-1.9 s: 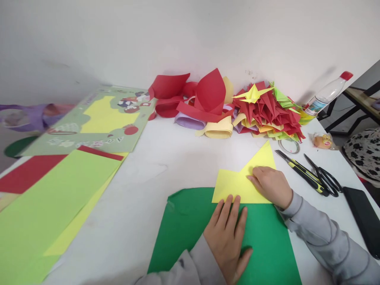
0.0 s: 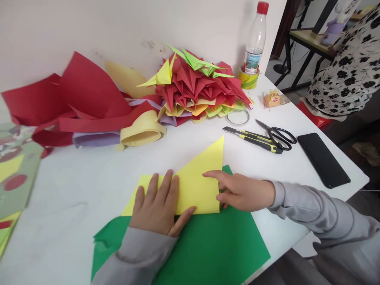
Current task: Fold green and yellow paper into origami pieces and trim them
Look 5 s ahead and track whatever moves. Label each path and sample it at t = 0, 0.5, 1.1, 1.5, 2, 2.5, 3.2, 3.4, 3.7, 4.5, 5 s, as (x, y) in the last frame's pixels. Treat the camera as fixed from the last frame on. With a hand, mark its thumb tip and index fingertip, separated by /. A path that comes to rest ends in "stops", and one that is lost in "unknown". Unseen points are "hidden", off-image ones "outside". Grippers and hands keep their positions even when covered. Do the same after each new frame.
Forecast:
folded yellow paper sheet with a pointed tip: (191, 188) (187, 187) (183, 186) (184, 185) (185, 182) (188, 182) (188, 182) (188, 182) (189, 183) (189, 181) (187, 178)
left hand: (190, 205)/(176, 174) (185, 203)/(171, 171) (182, 211)/(169, 171) (186, 202)/(168, 169) (192, 203)/(185, 176) (201, 206)/(185, 173) (196, 207)/(182, 173) (197, 207)/(182, 172) (199, 204)/(181, 172) (202, 204)/(186, 172) (203, 206)/(199, 173)
right hand: (216, 196)/(202, 175) (224, 191)/(216, 191) (218, 220)/(209, 209) (218, 222)/(208, 210) (218, 222)/(208, 210) (219, 217)/(212, 207) (218, 221)/(206, 209) (217, 221)/(206, 210) (218, 222)/(207, 212) (220, 188)/(211, 170) (220, 189)/(210, 172)

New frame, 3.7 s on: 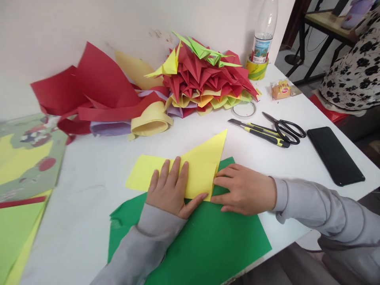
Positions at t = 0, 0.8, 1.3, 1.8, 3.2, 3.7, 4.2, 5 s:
folded yellow paper sheet with a pointed tip: (194, 173) (194, 171) (192, 168) (192, 168) (190, 168) (189, 163) (193, 163) (192, 159)
left hand: (203, 193)/(187, 162) (206, 194)/(191, 162) (207, 195)/(204, 164) (209, 195)/(207, 163) (199, 203)/(205, 201) (184, 188)/(195, 185) (166, 193)/(173, 188) (178, 185)/(178, 185)
right hand: (220, 212)/(210, 201) (223, 179)/(216, 161) (224, 180)/(214, 164) (224, 180)/(212, 162) (221, 186)/(214, 174) (213, 181)/(215, 174) (213, 180)/(205, 183) (216, 173)/(210, 177)

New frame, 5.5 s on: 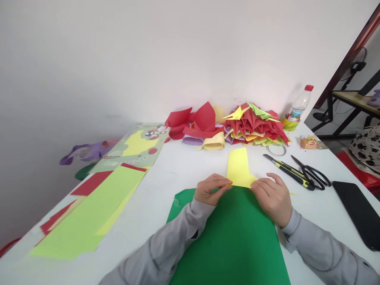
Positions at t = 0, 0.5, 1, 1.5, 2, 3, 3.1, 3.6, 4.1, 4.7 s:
folded yellow paper sheet with a pointed tip: (241, 173) (242, 173) (244, 172) (244, 173) (246, 174) (246, 177) (247, 177) (247, 180) (238, 182) (232, 181)
left hand: (230, 186)/(234, 184) (230, 187)/(234, 185) (230, 187)/(233, 185) (229, 188)/(231, 189) (233, 194)/(237, 188) (225, 196)/(231, 188) (225, 195)/(231, 186) (223, 192)/(229, 196) (231, 216)/(238, 218) (216, 194)/(229, 190)
right hand: (254, 186)/(252, 189) (256, 186)/(252, 189) (256, 186)/(252, 187) (257, 188)/(251, 188) (255, 193)/(250, 192) (252, 199)/(247, 195) (254, 198)/(247, 194) (251, 202)/(249, 201) (247, 202)/(244, 199) (240, 226)/(236, 213)

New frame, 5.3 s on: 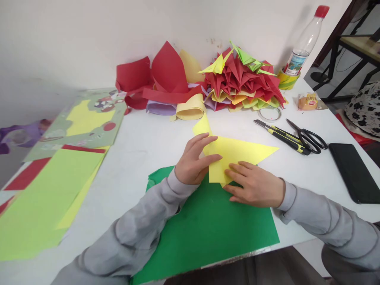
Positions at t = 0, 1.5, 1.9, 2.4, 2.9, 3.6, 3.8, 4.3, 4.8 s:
folded yellow paper sheet with a pointed tip: (229, 154) (236, 153) (236, 152) (237, 154) (235, 155) stops
left hand: (208, 158)/(223, 158) (225, 173)/(231, 154) (226, 173)/(230, 153) (229, 177)/(231, 154) (220, 180)/(221, 155) (227, 188)/(222, 154) (226, 188)/(222, 155) (226, 187)/(225, 156) (227, 187)/(229, 159)
right hand: (229, 201)/(224, 186) (231, 203)/(227, 188) (232, 205)/(227, 188) (228, 204)/(229, 186) (230, 206)/(228, 186) (246, 168)/(244, 165) (252, 161)/(241, 158) (246, 167)/(240, 158) (247, 167)/(241, 163)

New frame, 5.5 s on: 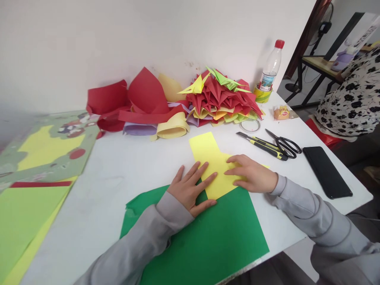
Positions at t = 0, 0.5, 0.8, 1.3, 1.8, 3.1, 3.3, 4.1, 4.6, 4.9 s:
folded yellow paper sheet with a pointed tip: (218, 166) (219, 167) (218, 167) (219, 166) (218, 163) (162, 164) (182, 169) (187, 169) (181, 173) (181, 175)
left hand: (213, 202)/(216, 174) (211, 190)/(213, 170) (210, 175)/(206, 157) (211, 158)/(208, 143) (209, 163)/(202, 149) (167, 212)/(185, 191) (190, 205)/(205, 189) (200, 206)/(214, 191) (208, 204)/(218, 193) (215, 206)/(223, 196)
right hand: (234, 183)/(224, 175) (235, 188)/(218, 184) (234, 188)/(218, 184) (233, 188)/(219, 185) (232, 188)/(217, 184) (233, 179)/(221, 178) (228, 178)/(219, 194) (220, 182)/(222, 194) (216, 186)/(221, 193) (214, 192)/(221, 193)

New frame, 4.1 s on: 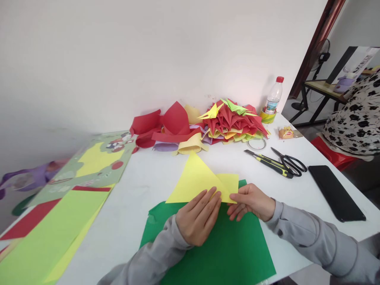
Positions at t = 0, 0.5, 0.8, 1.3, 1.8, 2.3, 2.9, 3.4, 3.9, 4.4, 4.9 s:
folded yellow paper sheet with a pointed tip: (202, 182) (197, 186) (196, 187) (199, 183) (205, 174) (210, 180) (213, 182) (219, 176) (210, 181) (193, 179) (195, 179)
left hand: (211, 217)/(223, 204) (218, 216)/(227, 206) (223, 218)/(231, 210) (213, 211)/(221, 203) (196, 192)/(201, 193) (213, 202)/(218, 197) (206, 204)/(212, 201) (188, 189)/(182, 199) (211, 211)/(221, 205) (193, 198)/(200, 196) (198, 201)/(205, 198)
right hand: (229, 195)/(230, 207) (225, 198)/(229, 207) (223, 203)/(229, 206) (228, 199)/(231, 197) (239, 181)/(240, 171) (222, 195)/(219, 192) (225, 199)/(219, 197) (233, 190)/(226, 188) (223, 203)/(216, 200) (234, 187)/(228, 183) (227, 192)/(222, 184)

